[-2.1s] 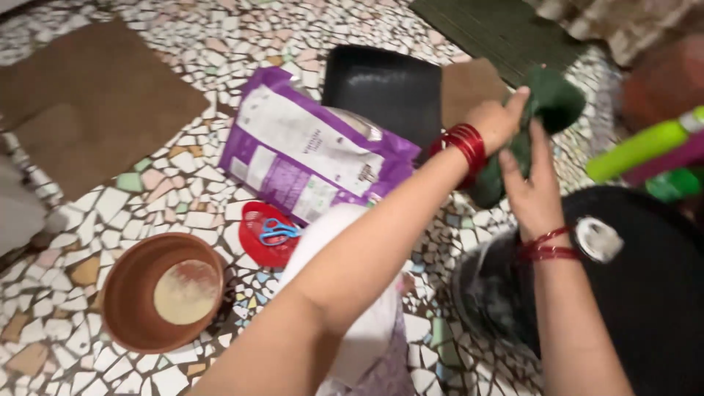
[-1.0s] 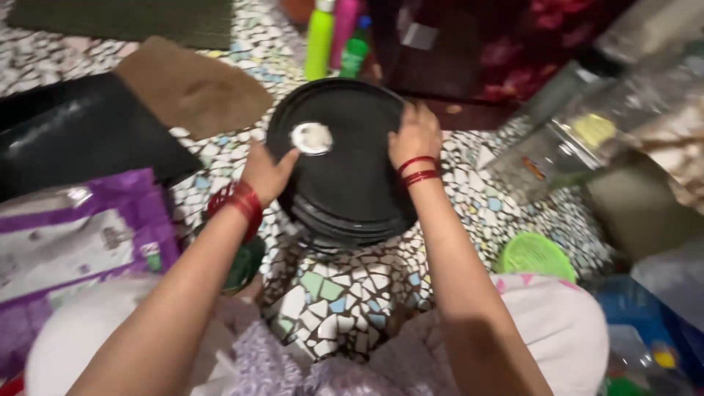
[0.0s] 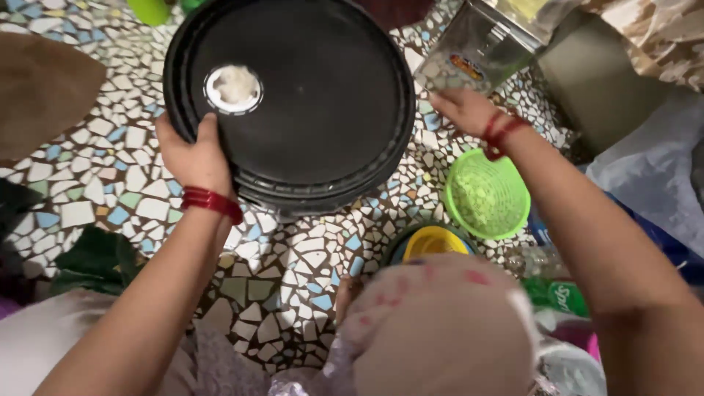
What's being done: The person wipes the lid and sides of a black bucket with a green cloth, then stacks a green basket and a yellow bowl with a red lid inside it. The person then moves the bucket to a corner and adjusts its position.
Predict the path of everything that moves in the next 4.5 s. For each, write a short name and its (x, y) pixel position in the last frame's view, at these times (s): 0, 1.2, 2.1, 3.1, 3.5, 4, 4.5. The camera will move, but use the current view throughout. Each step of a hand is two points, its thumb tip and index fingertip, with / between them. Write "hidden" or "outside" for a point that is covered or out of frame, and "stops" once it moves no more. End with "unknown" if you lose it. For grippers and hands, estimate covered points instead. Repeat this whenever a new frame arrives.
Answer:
black lidded bucket: (289, 105) (331, 110) (298, 93) stops
green plastic basket: (487, 194) (502, 175) (519, 208) (454, 218) (492, 238) (489, 209) (480, 216)
yellow strainer bowl: (436, 246) (436, 246) (425, 268) (612, 260) (464, 215) (462, 204) (454, 210)
small red bowl: hidden hidden hidden (441, 288) (441, 288) (417, 266) (561, 282)
red bottle cap: hidden (446, 275) (446, 275) (629, 286) (486, 245) (481, 215) (470, 221)
left hand: (209, 115)/(171, 103) (283, 121)/(231, 73) (427, 195)/(420, 155) (380, 208)/(376, 193) (413, 228)/(412, 201) (410, 221)/(405, 192) (404, 220)/(396, 189)
right hand: (434, 103)/(436, 100) (485, 212)/(491, 211) (449, 278)/(461, 282) (615, 306)/(627, 298) (543, 238)/(543, 228) (435, 266)/(440, 273) (561, 307)/(587, 310)

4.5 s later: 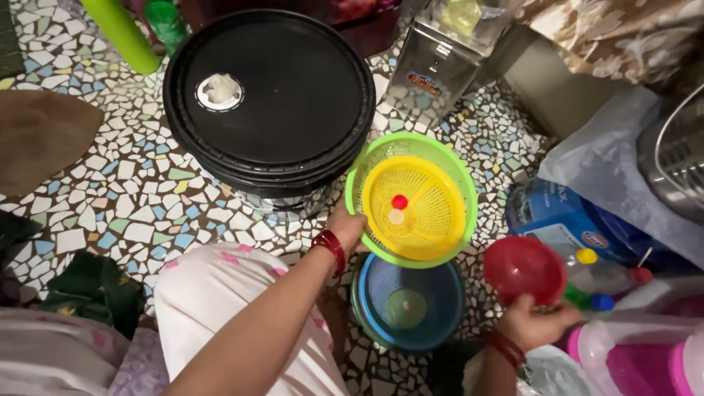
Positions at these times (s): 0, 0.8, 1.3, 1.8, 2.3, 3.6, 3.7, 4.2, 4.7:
green plastic basket: (411, 199) (415, 204) (417, 209) (416, 215) (416, 217) (416, 208) (414, 211) (430, 254) (442, 280)
yellow strainer bowl: (414, 208) (418, 208) (419, 216) (420, 222) (418, 224) (419, 212) (418, 214) (430, 260) (445, 279)
small red bowl: (525, 272) (422, 227) (415, 233) (406, 234) (407, 233) (403, 221) (402, 221) (411, 258) (425, 283)
pale green round lid: (406, 309) (406, 309) (406, 309) (406, 309) (406, 309) (407, 303) (423, 319) (454, 273) (467, 269)
red bottle cap: (399, 202) (399, 196) (399, 196) (402, 196) (417, 197) (424, 199) (421, 199) (449, 247) hidden
left hand: (365, 219)/(359, 191) (367, 223)/(363, 189) (369, 225)/(367, 191) (371, 226)/(370, 196) (370, 230)/(369, 201) (366, 222)/(364, 193) (365, 223)/(361, 191) (374, 247)/(371, 231) (395, 264)/(381, 258)
right hand: (528, 298)/(554, 299) (470, 250)/(455, 239) (416, 191)/(432, 181) (415, 197)/(424, 195) (438, 206)/(440, 196) (404, 300)/(420, 284) (419, 314)/(433, 298) (458, 267)/(469, 232) (486, 286)/(492, 275)

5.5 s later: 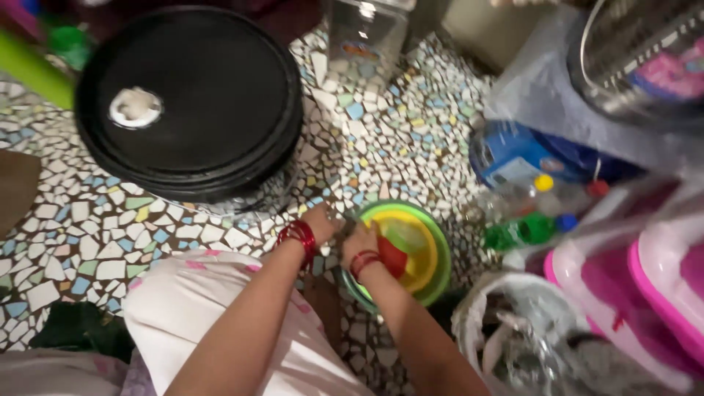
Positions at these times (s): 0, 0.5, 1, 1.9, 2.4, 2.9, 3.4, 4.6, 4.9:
black lidded bucket: (192, 108) (192, 108) (188, 104) (353, 102) (375, 93) (366, 98) (391, 89) (409, 69) (401, 71)
left hand: (338, 219)/(332, 204) (274, 116)/(278, 98) (78, 123)/(51, 134) (271, 94)/(244, 95) (312, 131)/(295, 79) (281, 114)/(279, 70) (318, 97)/(314, 60) (332, 93)/(318, 81) (311, 133)/(303, 117)
right hand: (347, 257)/(349, 241) (329, 143)/(336, 127) (266, 79)/(292, 53) (435, 87)/(453, 64) (455, 104)/(476, 75) (456, 104)/(468, 68) (469, 95)/(504, 91) (456, 104)/(497, 86) (465, 98)/(485, 77)

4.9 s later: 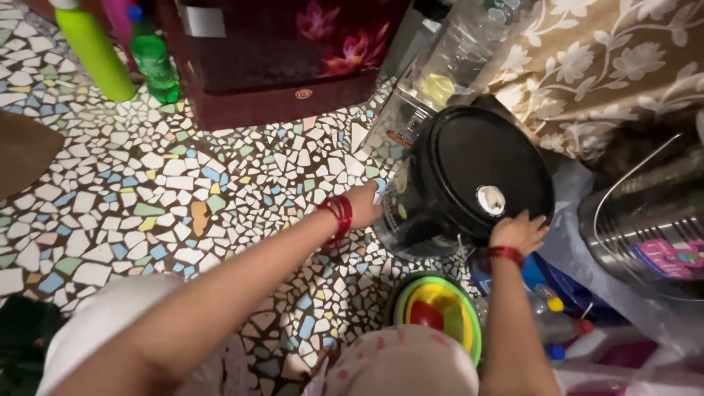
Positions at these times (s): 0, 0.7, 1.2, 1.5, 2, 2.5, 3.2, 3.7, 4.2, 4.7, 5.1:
black lidded bucket: (468, 185) (462, 155) (451, 203) (455, 208) (463, 197) (479, 190) (498, 213) (486, 178) (486, 177) (489, 162) (498, 147)
square steel tin: (398, 123) (398, 123) (398, 123) (398, 123) (398, 123) (433, 111) (428, 116) (400, 119) stops
left hand: (381, 209)/(375, 192) (374, 182)/(369, 178) (381, 194)/(376, 187) (385, 186)/(373, 177) (385, 171)/(368, 165) (427, 93)/(408, 106) (406, 82)/(394, 90) (472, 150)/(479, 124) (471, 155)/(469, 148) (481, 139)/(474, 132) (478, 149)/(481, 130)
right hand: (511, 223)/(530, 212) (417, 143)/(450, 130) (432, 234)/(452, 203) (485, 227)/(519, 229) (476, 227)/(488, 215) (480, 245)/(494, 221) (513, 272)/(514, 248) (521, 224)/(520, 199) (486, 205)/(493, 196) (499, 191)/(502, 180) (506, 175)/(507, 167)

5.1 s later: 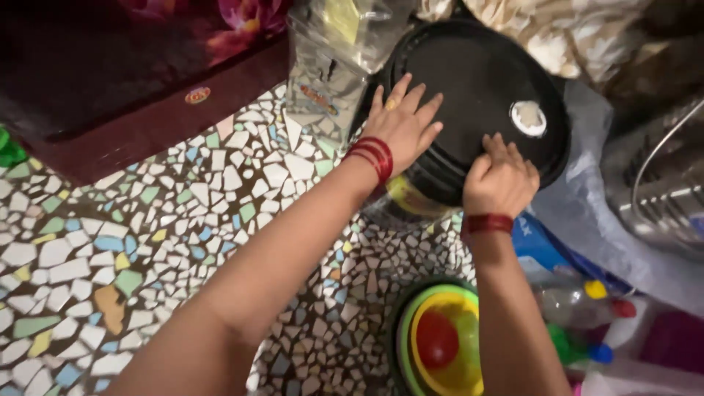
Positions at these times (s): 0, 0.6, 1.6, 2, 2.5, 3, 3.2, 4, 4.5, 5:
black lidded bucket: (468, 121) (487, 89) (501, 102) (487, 105) (478, 139) stops
left hand: (439, 128)/(437, 96) (478, 83)/(475, 52) (312, 244)/(318, 212) (281, 273)/(278, 248) (301, 306)/(291, 274) outside outside outside (311, 327)/(293, 261) (368, 237)/(347, 189)
right hand: (487, 155)/(486, 140) (522, 111)/(515, 103) (524, 104)/(530, 104) (480, 122)/(514, 104) (435, 246)/(448, 234) (390, 301)/(392, 293) outside/(316, 391) outside (409, 323)/(425, 299) (441, 257)/(478, 220)

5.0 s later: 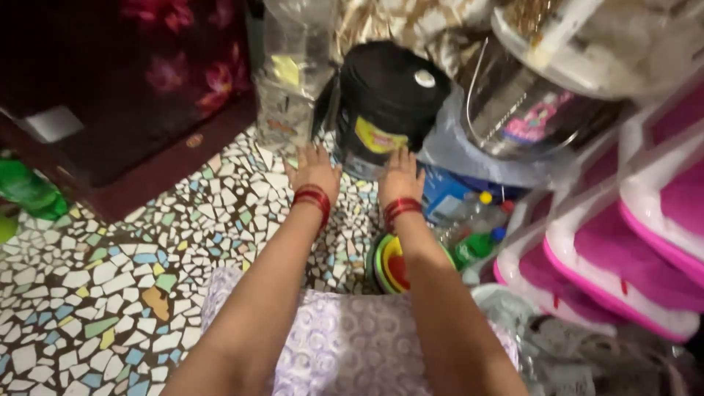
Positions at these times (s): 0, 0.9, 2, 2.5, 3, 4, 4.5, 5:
left hand: (337, 167)/(319, 146) (353, 166)/(337, 141) (361, 165)/(348, 138) (359, 166)/(345, 138) (346, 164)/(330, 139) (328, 154)/(307, 129) (320, 165)/(305, 132) (310, 162)/(295, 127)
right hand: (384, 176)/(397, 149) (385, 177)/(404, 154) (405, 177)/(421, 154) (398, 181)/(416, 156) (390, 179)/(403, 154) (376, 176)/(391, 148) (379, 177)/(388, 151) (376, 172)/(382, 145)

